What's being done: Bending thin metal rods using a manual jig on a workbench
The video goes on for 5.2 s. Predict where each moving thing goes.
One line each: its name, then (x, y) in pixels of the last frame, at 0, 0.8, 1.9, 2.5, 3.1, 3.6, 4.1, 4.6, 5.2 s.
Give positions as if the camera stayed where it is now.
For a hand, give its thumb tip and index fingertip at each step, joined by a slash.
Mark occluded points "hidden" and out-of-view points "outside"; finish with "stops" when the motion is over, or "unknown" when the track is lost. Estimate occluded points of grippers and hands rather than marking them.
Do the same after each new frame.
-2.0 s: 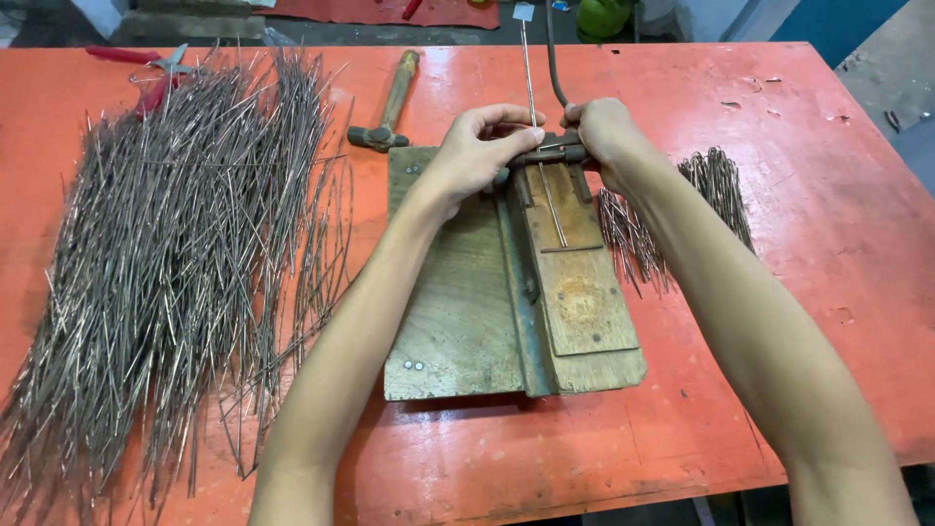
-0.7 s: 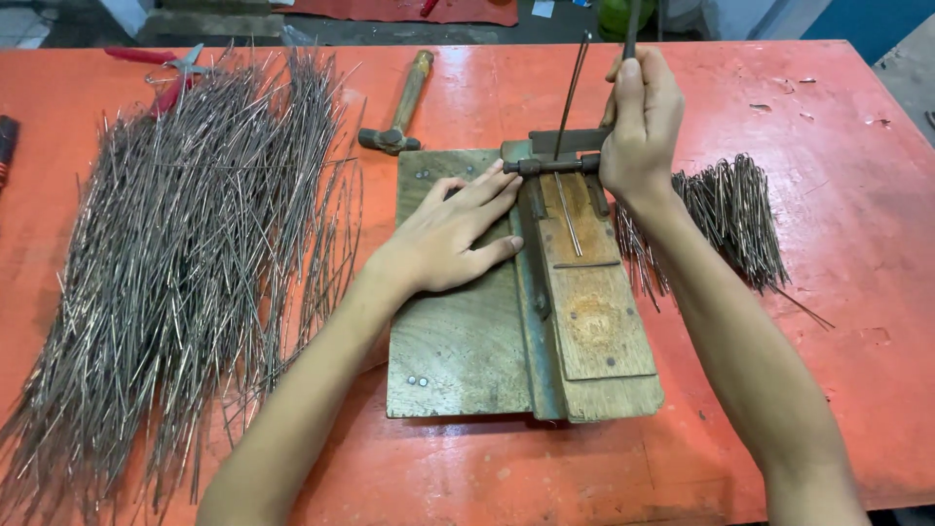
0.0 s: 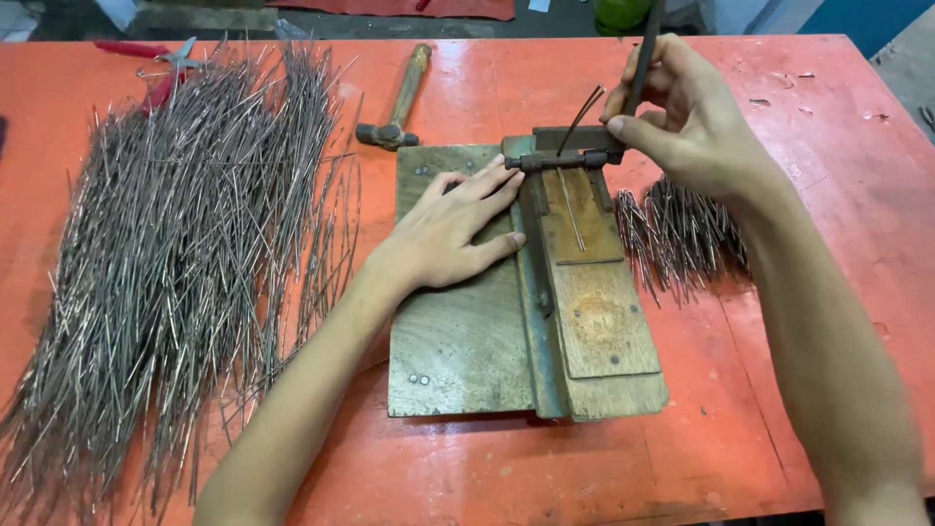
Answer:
bent metal jig lever: (650, 37) (783, 55) (742, 238) (758, 196) (717, 22) (620, 39) (564, 63) (559, 64) (558, 98)
pair of thin metal rods: (558, 156) (567, 187) (569, 213) (567, 212) (524, 182) stops
right hand: (612, 113)/(626, 86) (613, 157)/(644, 125) (608, 173)/(637, 176) (637, 165)/(632, 149) (650, 121)/(629, 109) (618, 103)/(598, 93) (600, 126)/(590, 143) (587, 129)/(588, 153) (606, 127)/(601, 177)

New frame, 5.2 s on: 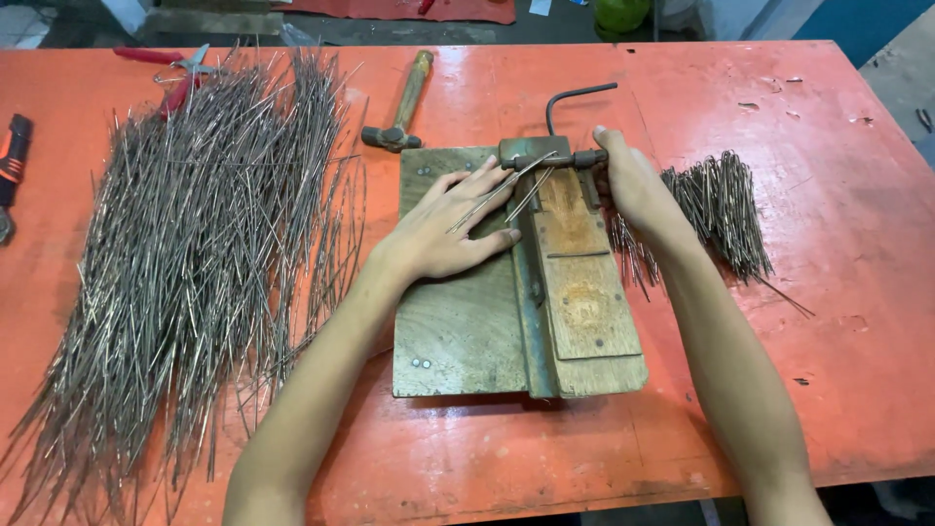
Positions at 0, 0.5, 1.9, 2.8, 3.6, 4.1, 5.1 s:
pair of thin metal rods: (514, 184) (514, 184) (541, 169) (554, 131) (668, 181) hidden hidden
left hand: (509, 237)/(518, 188) (516, 236)/(513, 164) (518, 197)/(518, 218) (498, 206)/(500, 163) (509, 213)/(506, 171) (509, 216)/(507, 172) (460, 173)/(469, 144)
right hand: (596, 130)/(592, 176) (602, 125)/(607, 139) (581, 137)/(569, 128) (587, 99)/(575, 91) (689, 157)/(678, 150) (628, 196)/(617, 178) (605, 157)/(597, 152)

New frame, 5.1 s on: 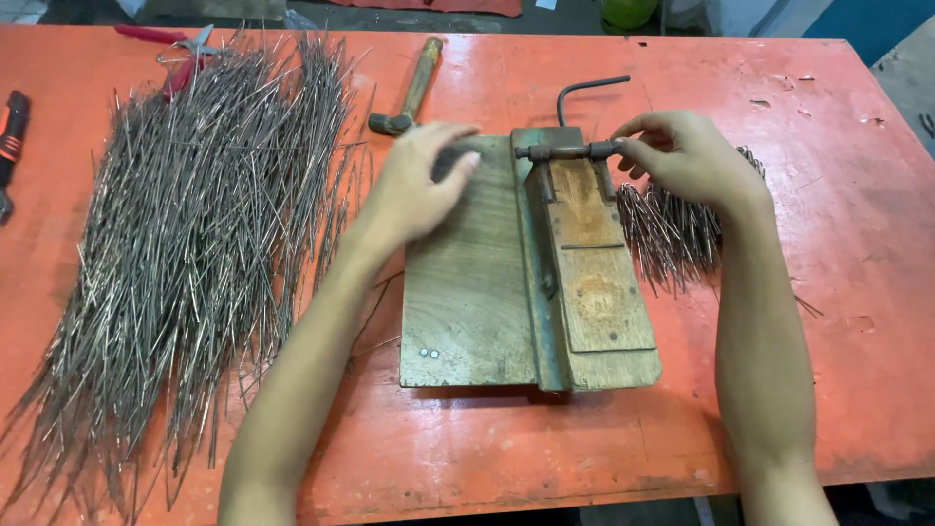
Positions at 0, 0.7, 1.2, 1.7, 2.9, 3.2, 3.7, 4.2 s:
pair of thin metal rods: hidden hidden hidden hidden (303, 136) (359, 114) (376, 106) (393, 99)
left hand: (473, 161)/(482, 131) (307, 167)/(306, 145) (299, 176)/(313, 156) (321, 190)/(314, 163) (299, 175)/(305, 147) (362, 150)/(364, 131) (377, 168)/(385, 146) (389, 172)/(390, 156)

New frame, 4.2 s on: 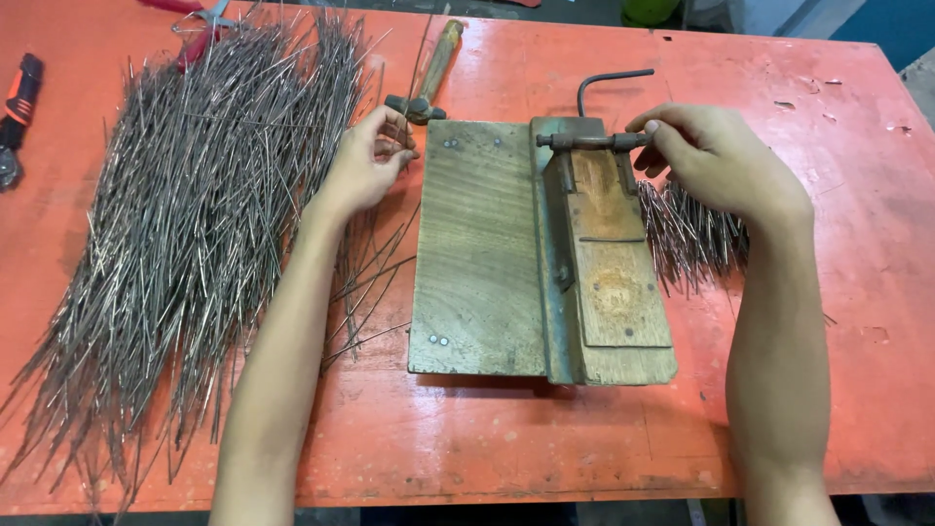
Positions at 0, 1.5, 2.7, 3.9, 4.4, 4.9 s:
pair of thin metal rods: (415, 80) (386, 87) (390, 93) (381, 84) (507, 34) (575, 68)
left hand: (406, 156)/(409, 139) (386, 99)/(397, 78) (390, 144)/(406, 123) (388, 128)/(387, 95) (517, 43)/(497, 4) (588, 88)/(578, 56)

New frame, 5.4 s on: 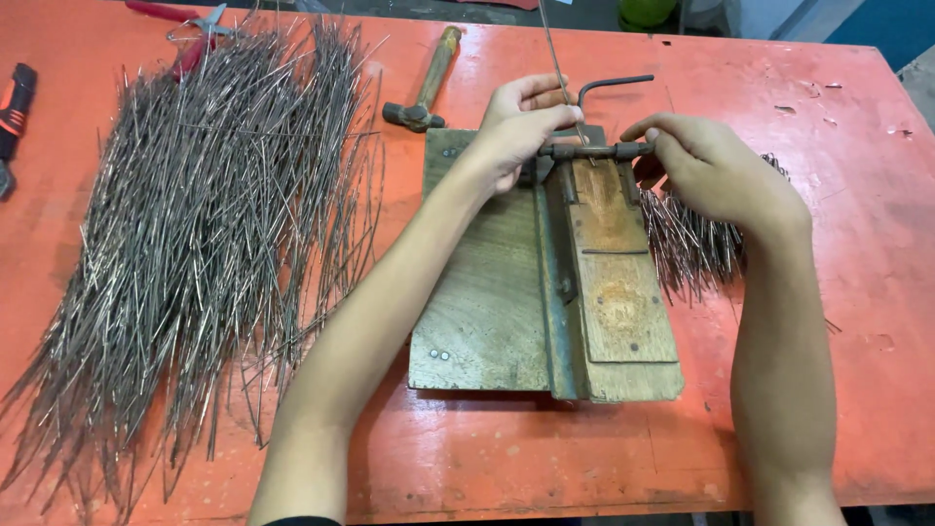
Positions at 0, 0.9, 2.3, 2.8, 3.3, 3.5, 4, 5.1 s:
bent metal jig lever: (586, 88) (586, 88) (586, 88) (586, 88) (586, 88) (593, 79) (598, 55) (616, 53)
pair of thin metal rods: (562, 80) (582, 105) (593, 138) stops
left hand: (584, 113)/(571, 83) (585, 105)/(590, 95) (600, 134)/(599, 128) (598, 135)/(599, 131) (601, 137)/(602, 131) (603, 135)/(602, 131) (601, 134)/(603, 129) (542, 159)/(557, 145)
right hand: (653, 135)/(621, 153) (655, 137)/(624, 153) (655, 136)/(623, 154) (628, 132)/(646, 173) (598, 119)/(634, 158) (598, 127)/(615, 157) (619, 134)/(620, 139) (610, 109)/(629, 124)

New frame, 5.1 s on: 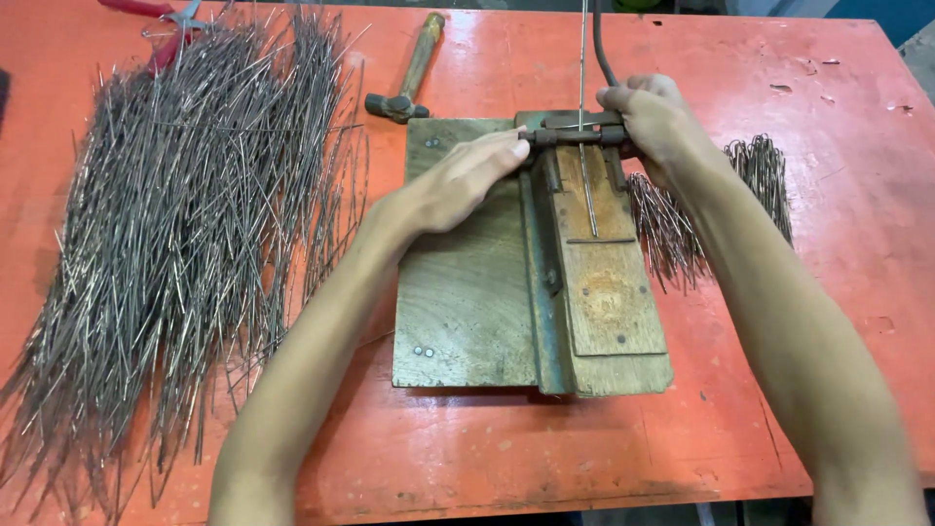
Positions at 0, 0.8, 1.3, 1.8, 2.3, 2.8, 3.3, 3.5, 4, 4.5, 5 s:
bent metal jig lever: (598, 32) (658, 13) (652, 21) (657, 17) (754, 28) (783, 204) (794, 174) (785, 199) (801, 143) (700, 28) (606, 38)
pair of thin metal rods: (581, 124) (584, 130) (585, 129) (584, 128) (591, 158) (590, 193) (592, 191) (591, 193) (584, 185) stops
left hand: (521, 146)/(539, 131) (524, 202)/(535, 155) stops
right hand: (595, 92)/(614, 107) (643, 48)/(640, 43) (635, 114)/(639, 59) (638, 128)/(627, 45) (625, 136)/(652, 110) (635, 148)/(662, 139) (631, 138)/(651, 128) (634, 146)/(658, 139) (652, 138)/(660, 105) (650, 91)/(651, 73) (623, 80)/(602, 90)

